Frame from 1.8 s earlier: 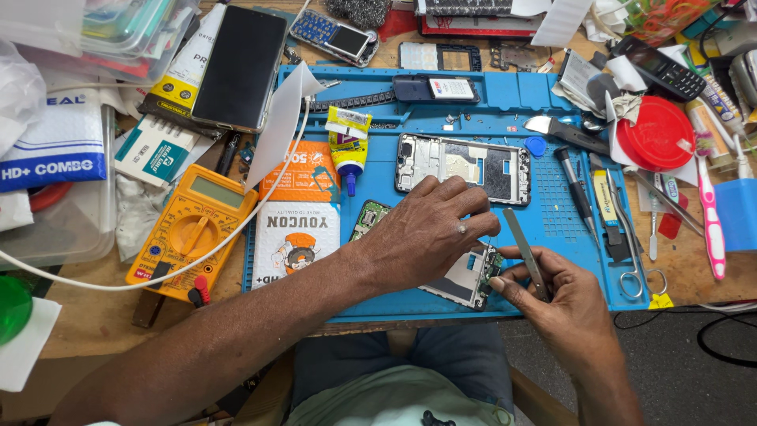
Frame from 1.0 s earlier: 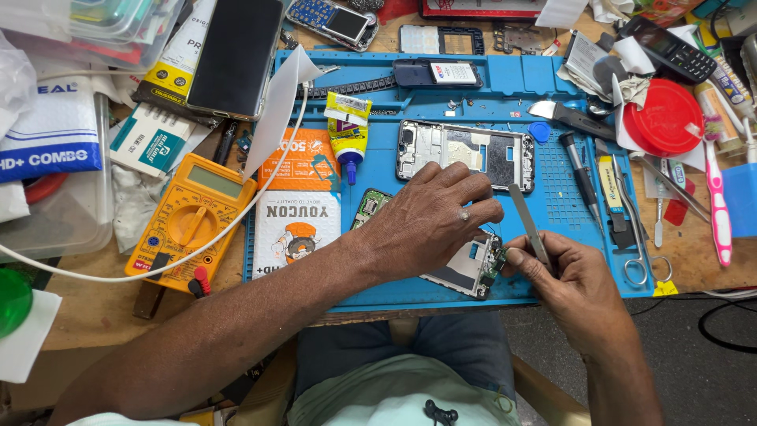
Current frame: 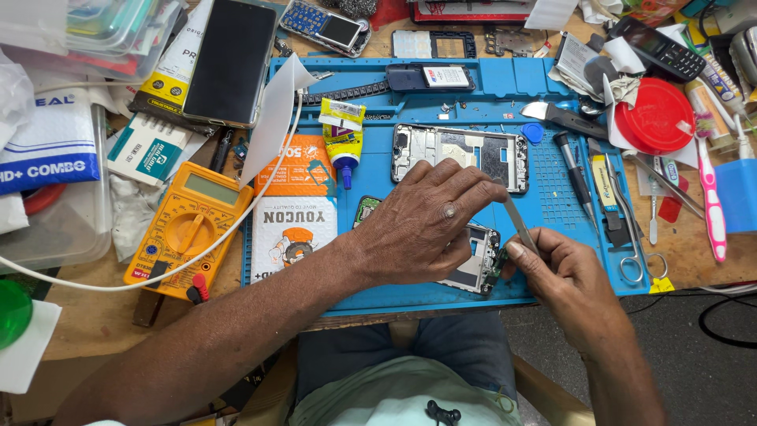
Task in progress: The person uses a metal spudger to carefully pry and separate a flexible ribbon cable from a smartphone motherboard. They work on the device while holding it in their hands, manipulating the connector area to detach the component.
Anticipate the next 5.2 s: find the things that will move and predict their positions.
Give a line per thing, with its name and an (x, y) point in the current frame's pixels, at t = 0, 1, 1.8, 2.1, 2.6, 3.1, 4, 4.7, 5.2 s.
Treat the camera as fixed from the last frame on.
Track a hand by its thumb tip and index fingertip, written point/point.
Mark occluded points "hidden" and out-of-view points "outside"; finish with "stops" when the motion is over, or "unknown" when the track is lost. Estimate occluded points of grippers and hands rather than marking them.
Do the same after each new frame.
opened smartphone with green circuit boards: (464, 270) (461, 272) (460, 266) (460, 264) (454, 316) outside outside outside outside
metal tweezers (pry tool): (522, 228) (524, 239) (588, 299) (567, 275) (532, 304) (510, 331) outside outside outside
left hand: (454, 236)/(501, 196) (464, 236)/(490, 202) (446, 306)/(489, 228) (441, 303)/(484, 221) (465, 369)/(474, 281) (464, 377)/(472, 355) outside outside outside
right hand: (514, 248)/(508, 268) (502, 261)/(504, 250) (608, 277)/(563, 272) (533, 298)/(530, 276) (502, 329)/(491, 296) (494, 376)/(479, 351) outside outside outside

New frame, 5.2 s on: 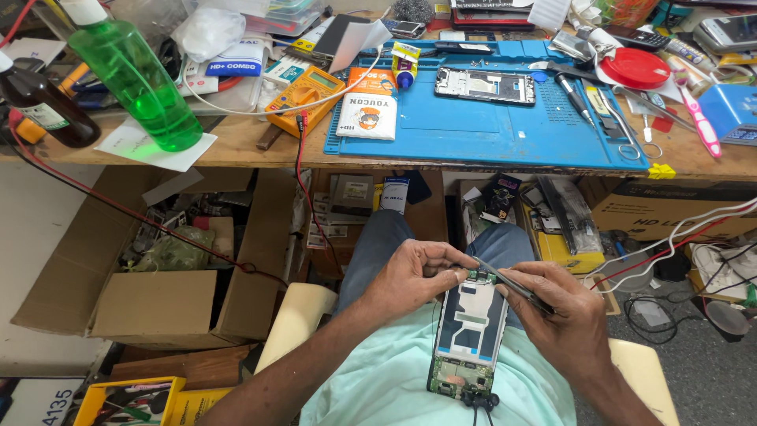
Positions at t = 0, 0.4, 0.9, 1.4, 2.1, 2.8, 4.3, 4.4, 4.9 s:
metal tweezers (pry tool): (513, 285) (502, 279) (507, 283) (514, 254) (509, 268) (499, 284) (509, 275) stops

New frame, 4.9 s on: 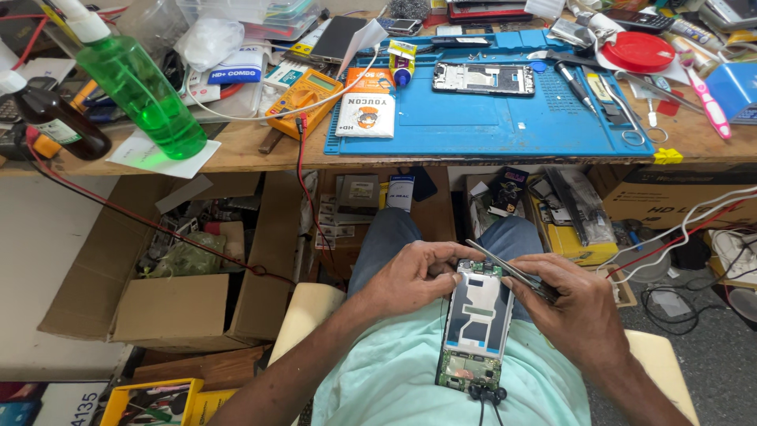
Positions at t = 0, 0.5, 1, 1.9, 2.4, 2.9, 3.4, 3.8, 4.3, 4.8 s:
metal tweezers (pry tool): (509, 267) (506, 267) (499, 264) (500, 248) (497, 251) (497, 252) (502, 257) (497, 257) (498, 258) (497, 263)
left hand: (461, 282)/(483, 261) (464, 269)/(481, 259) (465, 272)/(482, 260) (466, 274)/(481, 263) (460, 266)/(484, 263) (467, 273)/(483, 265) (452, 260)/(470, 256) (455, 278)/(450, 285) (460, 269)/(453, 269) (465, 262)/(471, 255)
right hand: (511, 285)/(514, 266) (510, 285)/(512, 267) (505, 282)/(511, 265) (496, 280)/(495, 266) (495, 281)/(495, 276) (498, 284)/(491, 272) (500, 284)/(497, 266) (494, 281)/(497, 269) (498, 282)/(496, 267) (497, 278)/(504, 259)

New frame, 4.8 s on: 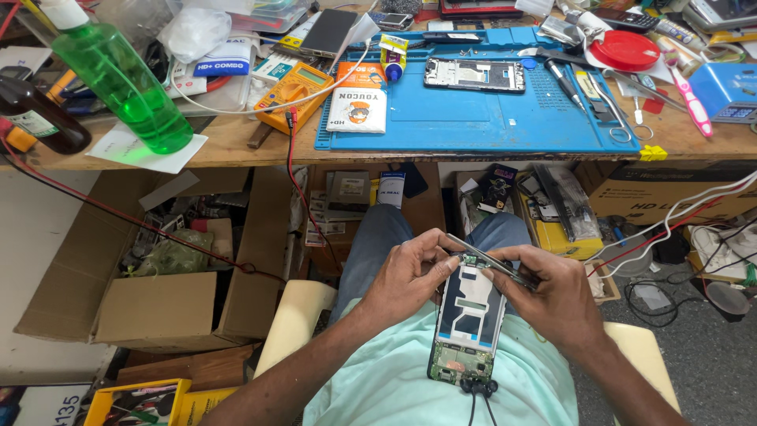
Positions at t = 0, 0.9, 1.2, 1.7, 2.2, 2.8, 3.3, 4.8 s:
metal tweezers (pry tool): (488, 260) (491, 271) (597, 234) (592, 254) (581, 249) (571, 249) (561, 248) (579, 262)
right hand: (489, 275)/(496, 256) (500, 283)/(496, 260) (566, 248)/(538, 257) (537, 256)/(535, 251) (535, 252)/(529, 251) (526, 255)/(525, 249) (527, 251)/(524, 247) (532, 263)/(536, 255)

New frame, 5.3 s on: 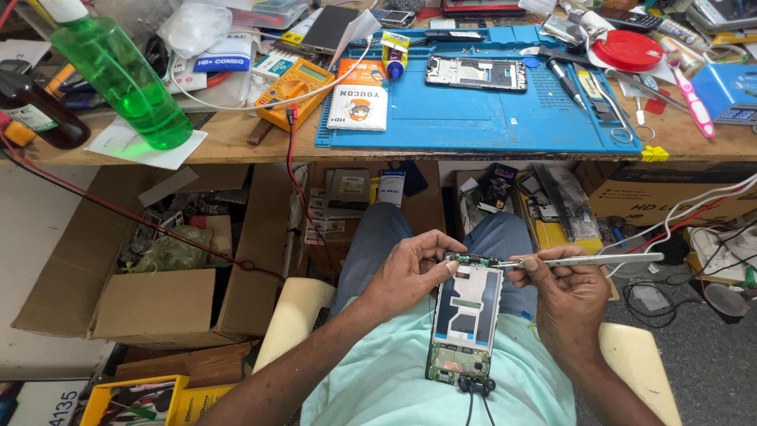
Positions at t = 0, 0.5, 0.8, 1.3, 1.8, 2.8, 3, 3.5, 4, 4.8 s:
metal tweezers (pry tool): (580, 260) (567, 256) (572, 258) (571, 258) (570, 258) (574, 264) (572, 264) (580, 265) (525, 286) (542, 300)
left hand: (456, 267)/(461, 255) (455, 264)/(464, 254) (454, 264)/(460, 254) (449, 255)/(462, 254) (448, 262)/(463, 252) (444, 252)/(463, 252) (451, 258)/(462, 253) (460, 261)/(457, 255) stops
right hand: (535, 261)/(535, 254) (534, 254)/(533, 251) (531, 255)/(530, 251) (532, 255)/(529, 252) (533, 254)/(531, 251) (531, 258)/(527, 256) (530, 259)/(526, 255) (539, 257)/(541, 255) (494, 272)/(493, 250) (490, 273)/(489, 254)

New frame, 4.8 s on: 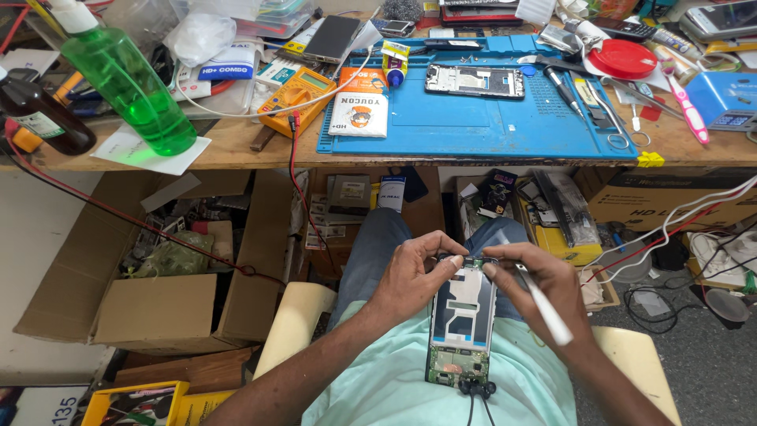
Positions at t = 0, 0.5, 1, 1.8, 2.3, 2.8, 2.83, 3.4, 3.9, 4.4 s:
metal tweezers (pry tool): (542, 302) (524, 296) (532, 290) (527, 286) (522, 291) (532, 289) (532, 289) (517, 296) (518, 289) (541, 281)

